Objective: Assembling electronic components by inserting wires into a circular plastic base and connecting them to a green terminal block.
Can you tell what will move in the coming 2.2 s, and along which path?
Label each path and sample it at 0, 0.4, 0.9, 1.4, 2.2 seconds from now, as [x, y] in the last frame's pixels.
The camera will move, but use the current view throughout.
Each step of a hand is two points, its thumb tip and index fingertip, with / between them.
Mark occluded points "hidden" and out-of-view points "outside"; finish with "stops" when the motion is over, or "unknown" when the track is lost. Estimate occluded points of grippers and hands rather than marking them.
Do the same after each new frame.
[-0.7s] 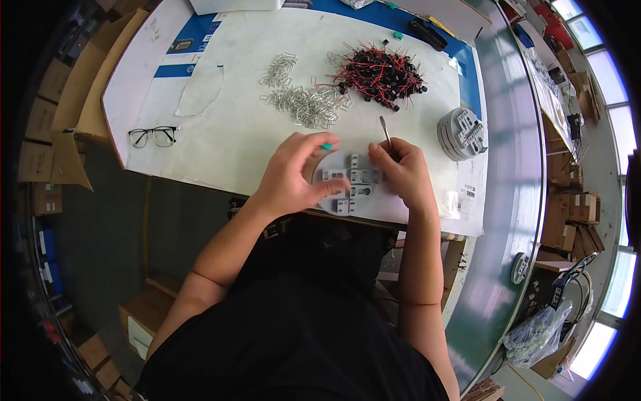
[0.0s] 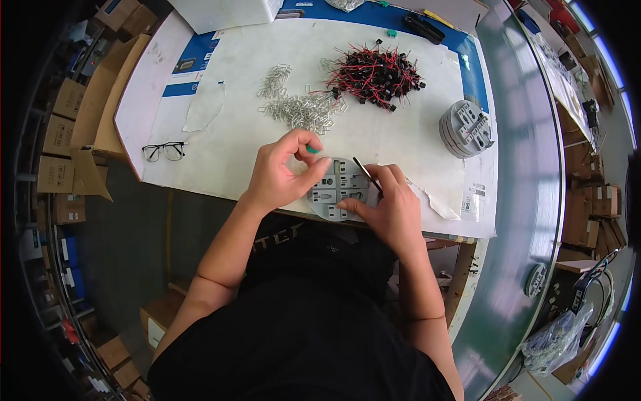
green terminal block: [312, 150] [316, 133] [328, 147] [335, 158] [342, 166]
thin metal screwdriver: [369, 176] [368, 175] [367, 176] [367, 176] [402, 94]
left hand: [318, 153]/[316, 144] [323, 159]/[317, 153] [323, 151]/[330, 138] [333, 167]/[334, 149] [352, 201]/[346, 152]
right hand: [341, 205]/[367, 172] [340, 204]/[368, 172] [343, 200]/[368, 172] [344, 198]/[367, 171] [396, 114]/[400, 104]

